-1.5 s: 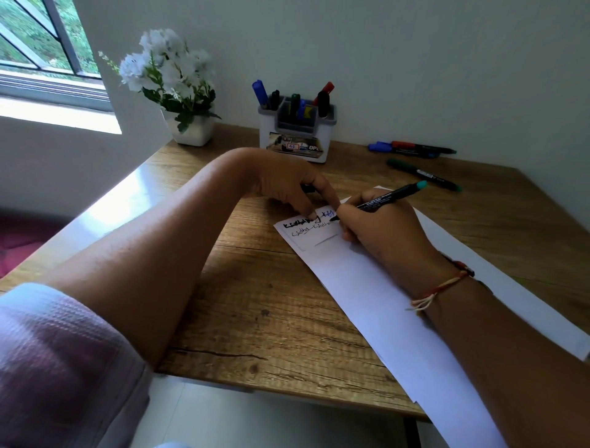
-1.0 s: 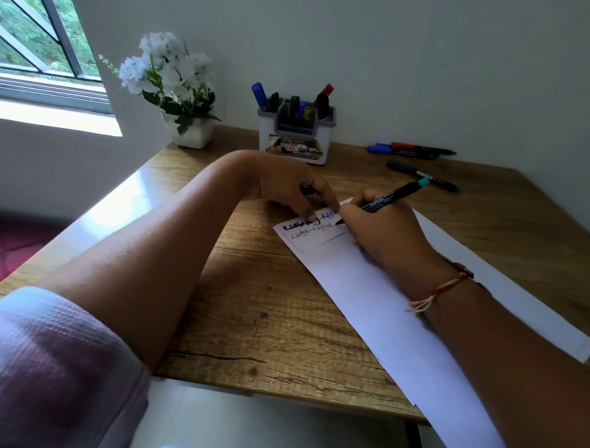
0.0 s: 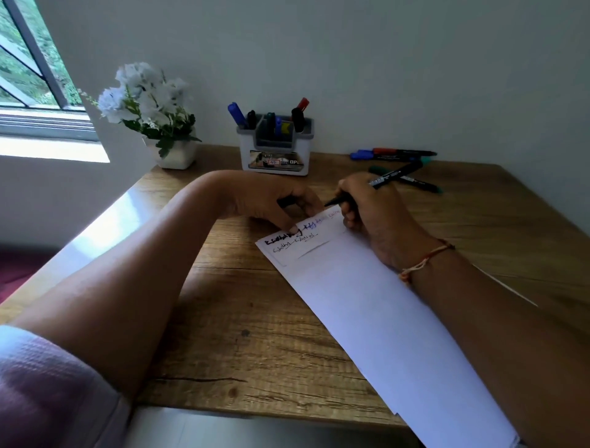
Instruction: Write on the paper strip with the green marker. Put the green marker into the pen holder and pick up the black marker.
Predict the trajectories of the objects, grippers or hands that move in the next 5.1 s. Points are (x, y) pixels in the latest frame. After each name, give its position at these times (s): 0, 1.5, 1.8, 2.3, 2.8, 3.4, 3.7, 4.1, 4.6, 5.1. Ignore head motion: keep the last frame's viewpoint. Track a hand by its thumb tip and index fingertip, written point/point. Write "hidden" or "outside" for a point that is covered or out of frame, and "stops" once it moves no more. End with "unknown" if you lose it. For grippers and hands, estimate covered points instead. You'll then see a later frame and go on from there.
black marker with teal end: (380, 182) (363, 182) (355, 182) (351, 176) (345, 177) (336, 165) (271, 80) (251, 75) (251, 95) (250, 113)
left hand: (294, 232)/(321, 211) (303, 166)/(304, 170) (299, 161)/(304, 165) (307, 159)/(313, 166) (312, 172)/(301, 169) (306, 158)/(296, 157) (254, 84)/(231, 78) (252, 64)/(243, 49) (251, 87)/(251, 90) (326, 222)/(332, 204)
right hand: (342, 182)/(336, 194) (340, 174)/(329, 180) (339, 172)/(331, 174) (340, 170)/(339, 168) (354, 162)/(346, 172) (358, 151)/(336, 171) (335, 160)/(328, 188) (327, 180)/(329, 189) (324, 186)/(327, 191) (351, 183)/(342, 181)

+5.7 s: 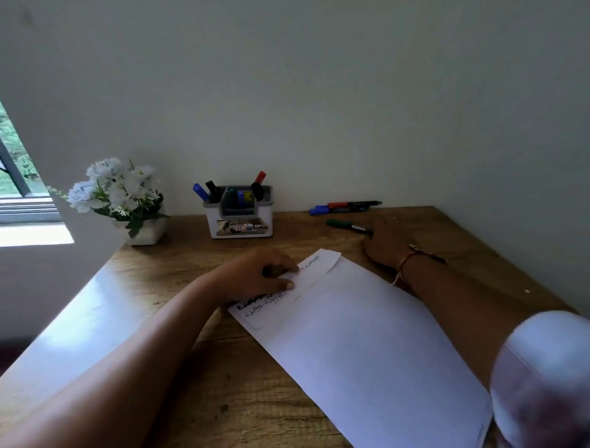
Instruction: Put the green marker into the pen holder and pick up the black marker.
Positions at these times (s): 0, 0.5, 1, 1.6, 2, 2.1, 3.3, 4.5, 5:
green marker: (358, 228) (342, 216) (320, 231) (313, 236) (320, 238) (322, 237) (325, 250) (315, 250) (318, 250)
left hand: (290, 283)/(300, 268) (291, 283)/(300, 267) (290, 281)/(295, 264) (289, 255)/(291, 251) (294, 259)/(298, 251) (292, 254)/(298, 247) (281, 295)/(289, 274) (275, 296)/(289, 278) (276, 296)/(289, 278)
right hand: (367, 239)/(372, 221) (348, 211)/(350, 213) (332, 209)/(330, 215) (306, 223)/(303, 236) (296, 235)/(293, 241) (298, 234)/(292, 241) (292, 268)/(292, 269) (291, 276)/(295, 283) (293, 276)/(295, 281)

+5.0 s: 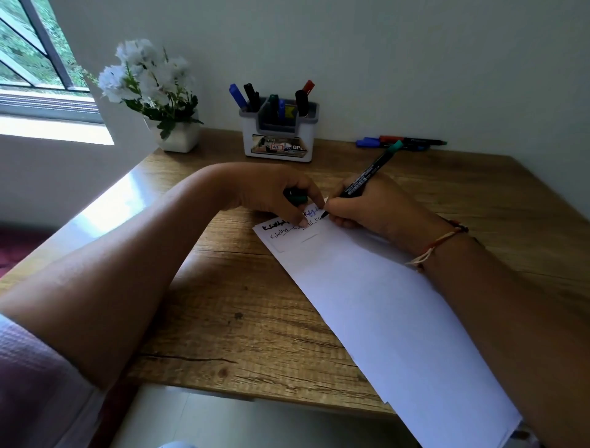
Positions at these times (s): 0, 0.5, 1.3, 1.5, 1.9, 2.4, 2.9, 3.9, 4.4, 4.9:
green marker: (362, 179) (363, 178) (366, 176) (365, 176) (367, 175) (368, 174) (369, 174) (380, 167) (376, 160) (367, 165)
left hand: (306, 222)/(323, 206) (305, 222)/(324, 204) (306, 222)/(324, 203) (307, 222)/(324, 203) (306, 221)/(324, 203) (306, 223)/(324, 204) (305, 222)/(322, 203) (306, 223)/(323, 202) (304, 193)/(315, 169) (309, 196)/(320, 172)
right hand: (328, 205)/(330, 211) (329, 203)/(332, 211) (330, 200)/(336, 212) (330, 199)/(336, 210) (331, 198)/(339, 210) (335, 198)/(339, 207) (336, 197)/(338, 203) (343, 182)/(344, 188) (352, 148)/(331, 165) (344, 152)/(330, 166)

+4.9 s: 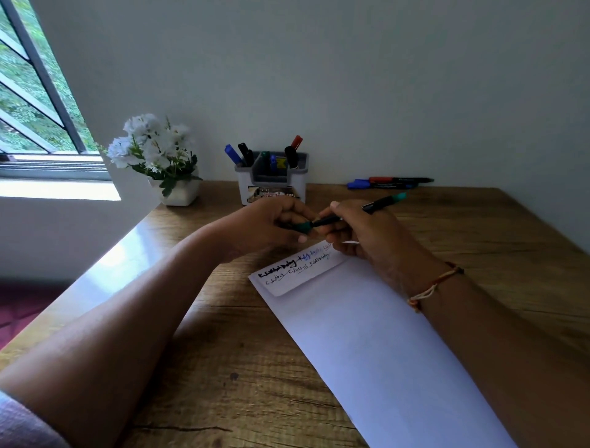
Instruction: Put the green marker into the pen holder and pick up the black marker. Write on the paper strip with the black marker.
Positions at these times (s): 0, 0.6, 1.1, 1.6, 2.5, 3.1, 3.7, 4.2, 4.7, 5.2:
green marker: (355, 212) (338, 212) (318, 184) (259, 124) (263, 138) stops
left hand: (303, 243)/(312, 219) (308, 233)/(308, 221) (301, 196)/(301, 184) (250, 128)/(246, 120) (246, 128)/(255, 114) (327, 238)/(329, 223) (336, 257)/(342, 240) stops
right hand: (332, 201)/(320, 215) (337, 196)/(329, 211) (342, 180)/(323, 201) (312, 221)/(317, 234) (309, 226)/(318, 240) (350, 216)/(340, 214) (400, 210)/(401, 205) (388, 203)/(394, 174) (388, 197)/(395, 179) (390, 193)/(393, 187)

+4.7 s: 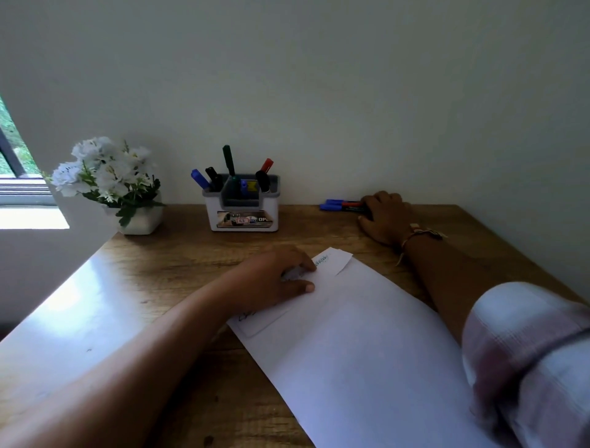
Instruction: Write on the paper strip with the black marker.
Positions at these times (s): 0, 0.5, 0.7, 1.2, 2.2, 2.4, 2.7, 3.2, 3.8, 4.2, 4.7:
blue marker: (352, 209) (350, 213) (349, 213) (345, 234) (348, 243) (351, 244) (363, 236) (352, 251) (345, 247) stops
left hand: (311, 283)/(318, 263) (312, 284)/(318, 264) (313, 285)/(320, 265) (313, 282)/(310, 259) (307, 253)/(319, 243) (306, 252)/(319, 247) (297, 241)/(302, 242) (301, 278)/(304, 265) (305, 291)/(305, 272) stops
right hand: (359, 217)/(364, 199) (361, 213)/(363, 206) (366, 213)/(364, 209) (362, 208)/(354, 218) (323, 235)/(311, 241) (325, 238)/(310, 244) (338, 227)/(315, 235) (322, 256)/(318, 255) (318, 264)/(319, 270) stops

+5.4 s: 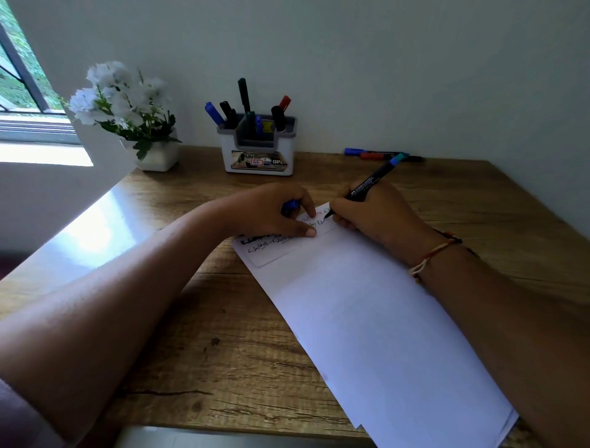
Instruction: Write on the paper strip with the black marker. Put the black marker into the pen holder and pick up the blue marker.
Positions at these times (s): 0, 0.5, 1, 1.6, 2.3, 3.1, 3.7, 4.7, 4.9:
blue marker: (365, 186) (368, 184) (376, 176) (364, 176) (344, 181) (337, 173) (282, 86) (281, 110) (281, 110)
left hand: (313, 230)/(315, 212) (314, 231)/(316, 214) (311, 216)/(311, 197) (301, 202)/(306, 189) (312, 199)/(310, 182) (300, 174)/(305, 180) (260, 96)/(256, 88) (337, 125)/(338, 115) (347, 172)/(349, 153)
right hand: (332, 201)/(333, 209) (339, 198)/(342, 208) (341, 177)/(343, 181) (353, 153)/(327, 169) (333, 170)/(332, 178) (351, 157)/(340, 158) (341, 168)/(336, 177) (326, 199)/(332, 208) (323, 212)/(329, 209)

